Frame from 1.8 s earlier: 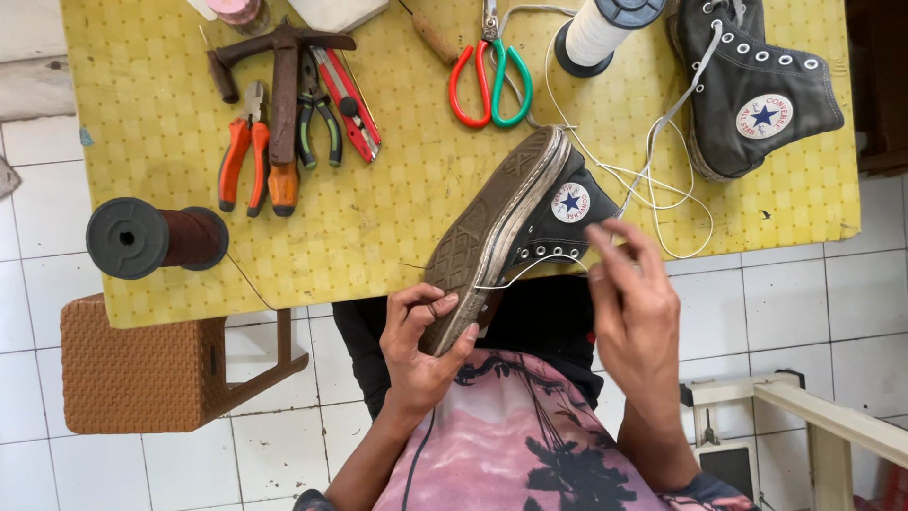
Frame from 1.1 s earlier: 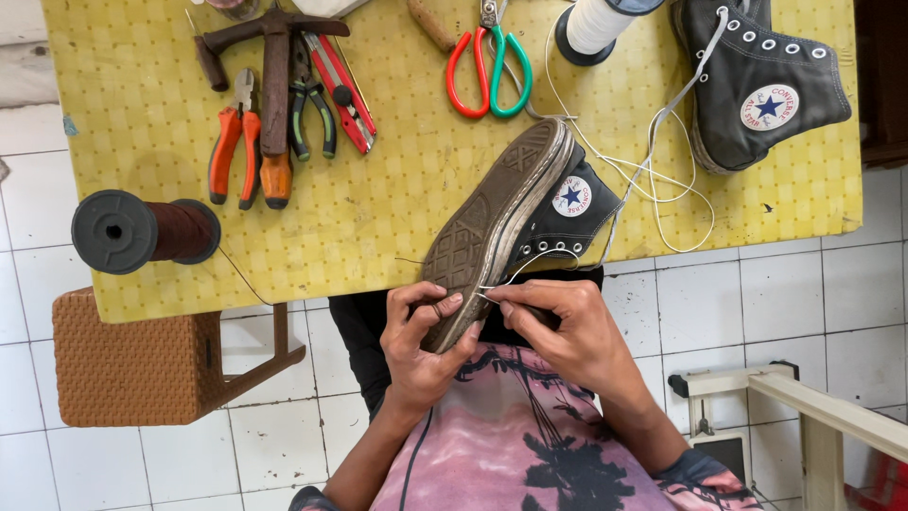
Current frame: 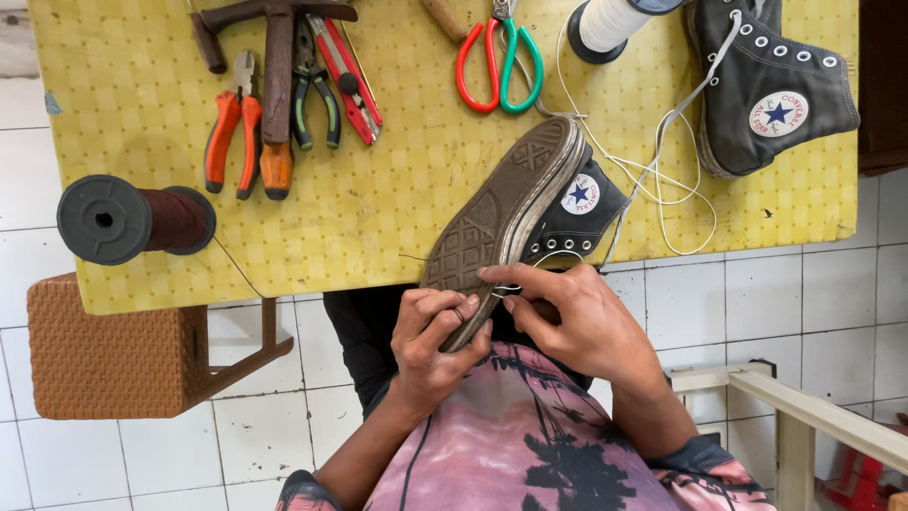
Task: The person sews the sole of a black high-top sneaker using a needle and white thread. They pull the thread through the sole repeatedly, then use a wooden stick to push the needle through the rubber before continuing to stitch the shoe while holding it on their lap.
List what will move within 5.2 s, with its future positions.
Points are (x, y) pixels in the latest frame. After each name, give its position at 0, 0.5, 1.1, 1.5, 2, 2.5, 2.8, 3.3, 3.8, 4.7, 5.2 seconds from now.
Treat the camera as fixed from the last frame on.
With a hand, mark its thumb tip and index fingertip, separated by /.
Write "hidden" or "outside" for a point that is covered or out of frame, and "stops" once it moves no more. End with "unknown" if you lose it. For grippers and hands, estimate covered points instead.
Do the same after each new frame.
black high-top sneaker: (521, 221) (517, 223) (520, 227) (533, 222) (528, 216) (529, 214) (528, 212) (534, 194) (540, 195) (546, 198) (548, 196)
white thread: (545, 257) (546, 255) (549, 258) hidden hidden hidden (548, 272) (557, 279) (564, 284) hidden hidden
dark-handled stitching awl: (545, 309) (535, 307) (560, 305) hidden hidden hidden hidden hidden hidden (570, 333) (573, 331)
left hand: (489, 315)/(475, 309) (483, 314)/(475, 311) (461, 304)/(454, 307) (506, 296)/(499, 305) (507, 313)/(508, 316) (511, 296)/(508, 299) (513, 307)/(507, 307) (535, 294)/(505, 314) (540, 295)/(507, 320) (547, 294)/(520, 324) (547, 295)/(531, 317)
right hand: (519, 301)/(484, 277) (503, 297)/(482, 283) (527, 298)/(522, 296) (536, 304)/(544, 306) (532, 295)/(528, 301) (532, 293)/(529, 296) (530, 293)/(521, 291) (550, 282)/(536, 275) (599, 293)/(586, 297) (584, 305)/(578, 308) (594, 285)/(583, 282)

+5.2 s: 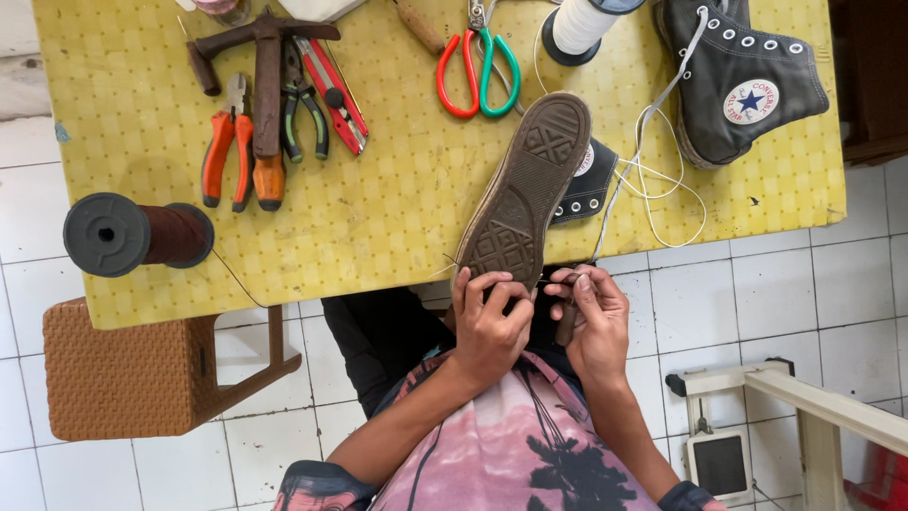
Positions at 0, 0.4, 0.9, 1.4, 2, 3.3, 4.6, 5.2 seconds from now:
black high-top sneaker: (531, 193) (529, 193) (526, 192) (522, 192) (518, 198) (516, 198) stops
white thread: hidden hidden hidden (535, 275) (511, 272) (503, 260) (519, 268) (495, 303)
dark-handled stitching awl: (565, 325) (566, 332) (567, 328) (560, 330) (543, 319) hidden hidden (537, 350)
left hand: (536, 290)/(521, 312) (538, 288)/(522, 311) (534, 286)/(515, 313) (520, 279)/(507, 305) (482, 267)/(475, 314) (468, 260)/(451, 320) (483, 261)/(463, 315) (436, 250)/(428, 296)
right hand: (584, 278)/(572, 276) (582, 283)/(576, 282) (586, 280)/(581, 282) (578, 289)/(575, 290) (550, 274)/(542, 282) (509, 258)/(503, 260) (523, 272)/(523, 274) (505, 382)/(512, 384)

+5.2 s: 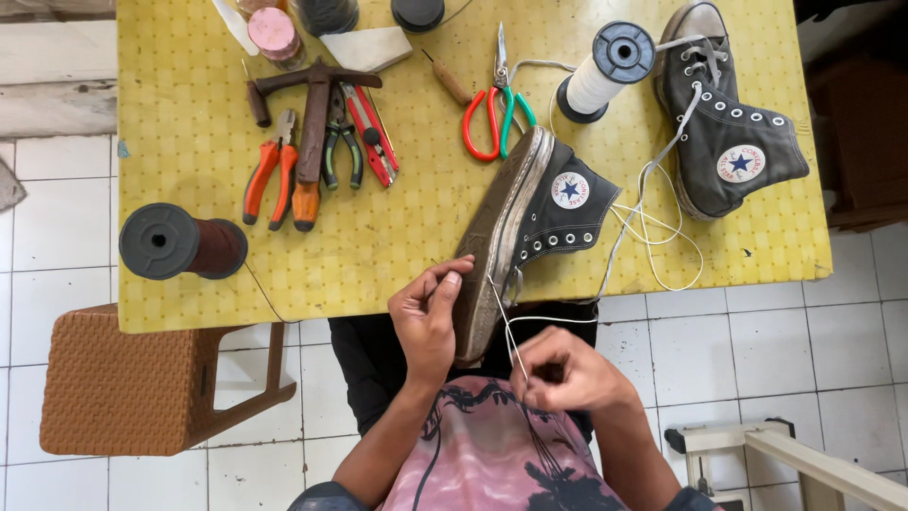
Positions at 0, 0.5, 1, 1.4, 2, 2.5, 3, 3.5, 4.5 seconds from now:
black high-top sneaker: (528, 231) (520, 227) (525, 231) (505, 206) (512, 216) (506, 213) (505, 212) (499, 241) (527, 451)
white thread: (509, 326) (536, 309) (502, 319) (510, 279) (508, 291) (497, 296) (498, 294) (533, 267) (525, 351)
dark-handled stitching awl: (548, 373) (539, 370) (529, 365) hidden hidden hidden hidden hidden hidden
left hand: (457, 273)/(448, 315) (449, 272)/(428, 315) (453, 276)/(435, 320) (449, 253)/(418, 298) (316, 247)/(337, 278) (467, 294)/(471, 288) (451, 296)/(466, 288) (478, 346)/(479, 307) (519, 502)/(496, 397)
right hand: (516, 402)/(522, 405) (631, 346)/(625, 311) (507, 394)/(483, 373) (461, 312)/(487, 246) (468, 312)/(497, 291) (465, 306)/(492, 307) (466, 304)/(493, 299) (488, 304)/(520, 267) (568, 493)/(514, 386)

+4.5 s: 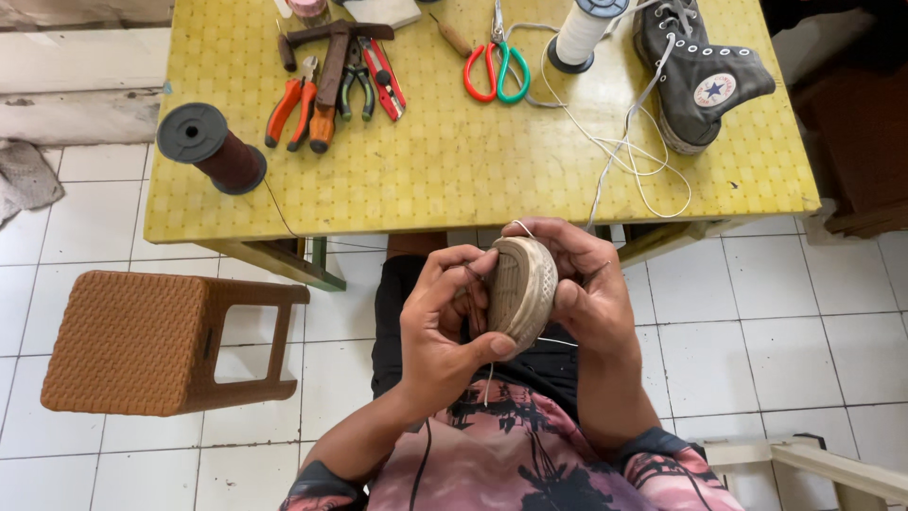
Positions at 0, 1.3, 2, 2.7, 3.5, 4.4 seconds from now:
black high-top sneaker: (521, 292) (517, 296) (505, 275) (500, 251) (512, 274) (458, 302)
white thread: (522, 229) (512, 323) (512, 323) (512, 323) (491, 256) hidden
left hand: (512, 344)/(488, 252) (507, 339)/(502, 266) (496, 310)/(483, 256) (483, 302)/(477, 262) (415, 305)/(426, 299) (471, 375)/(471, 255)
right hand: (565, 305)/(507, 234) (558, 218)/(533, 249) (541, 201)/(533, 229) (527, 226)/(498, 202) (516, 307)/(490, 241) (491, 311)/(434, 322)

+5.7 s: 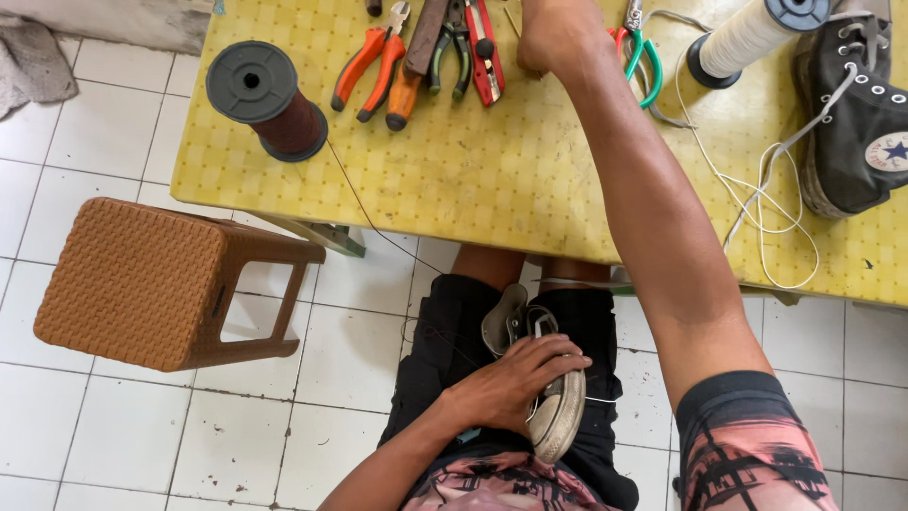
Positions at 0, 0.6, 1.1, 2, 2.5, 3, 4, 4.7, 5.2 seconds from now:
black high-top sneaker: (542, 376) (550, 376) (559, 374) (554, 367) (554, 368) (556, 366) (560, 364) (569, 365) (572, 364)
thin wooden stick: (512, 23) (754, 384) (713, 429) (688, 419) (692, 420) (699, 431) (718, 450) (734, 458) (743, 472)
dark-handled stitching awl: hidden hidden (692, 457) (666, 446) (668, 447) (674, 459) (687, 475) (698, 482) (705, 496)
left hand: (545, 435)/(588, 363) (604, 432)/(589, 367) (586, 416)/(601, 394) (584, 401)/(605, 386) (583, 401)/(606, 387) (588, 402)/(600, 385) (587, 387)/(603, 376) (595, 383)/(612, 367) (597, 379)/(613, 363)
right hand: (541, 69)/(545, 44) (683, 371)/(676, 371) (647, 427)/(634, 424) (622, 416)/(626, 415) (624, 419)/(627, 417) (626, 429)/(631, 428) (638, 443)/(642, 445) (651, 446)/(656, 450) (655, 456)/(658, 459)

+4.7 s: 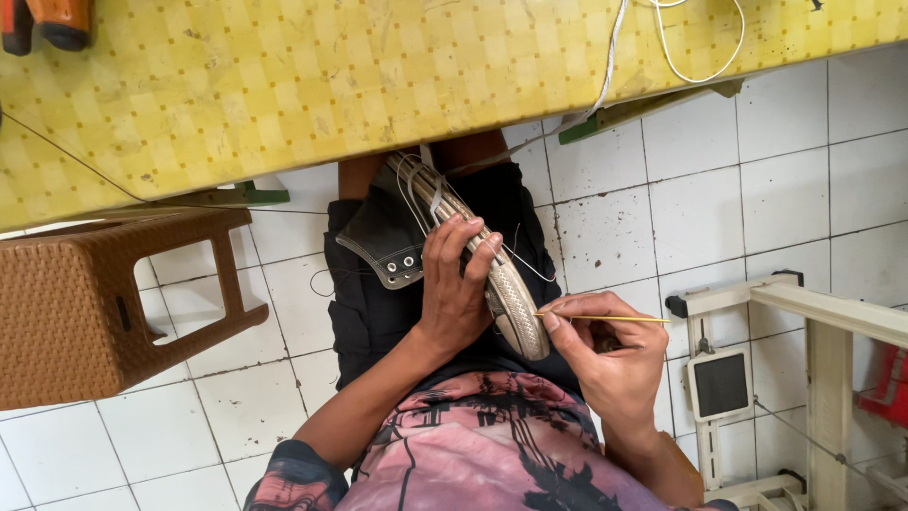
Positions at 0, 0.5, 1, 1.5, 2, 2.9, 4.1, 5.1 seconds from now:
black high-top sneaker: (451, 251) (452, 250) (452, 251) (454, 253) (456, 256) (465, 274) (479, 298) (471, 294)
thin wooden stick: (602, 317) (608, 330) (618, 349) (627, 350) (632, 368) (643, 390) (650, 380) (631, 349)
dark-handled stitching awl: (602, 336) (610, 350) (618, 366) (626, 367) (629, 383) (638, 402) (641, 392) (631, 365)
left hand: (490, 260)/(496, 238) (490, 255)/(493, 234) (491, 256)/(495, 228) (492, 260)/(495, 225) (491, 263)/(491, 219) (496, 273)/(483, 210) (543, 324)/(493, 224) (540, 307)/(487, 232)
right hand: (548, 314)/(554, 316) (553, 324)/(557, 325) (559, 338)/(567, 340) (565, 336)/(577, 337) (565, 347)/(578, 352) (571, 363)/(587, 369) (564, 349)/(584, 359) (552, 322)/(567, 333)

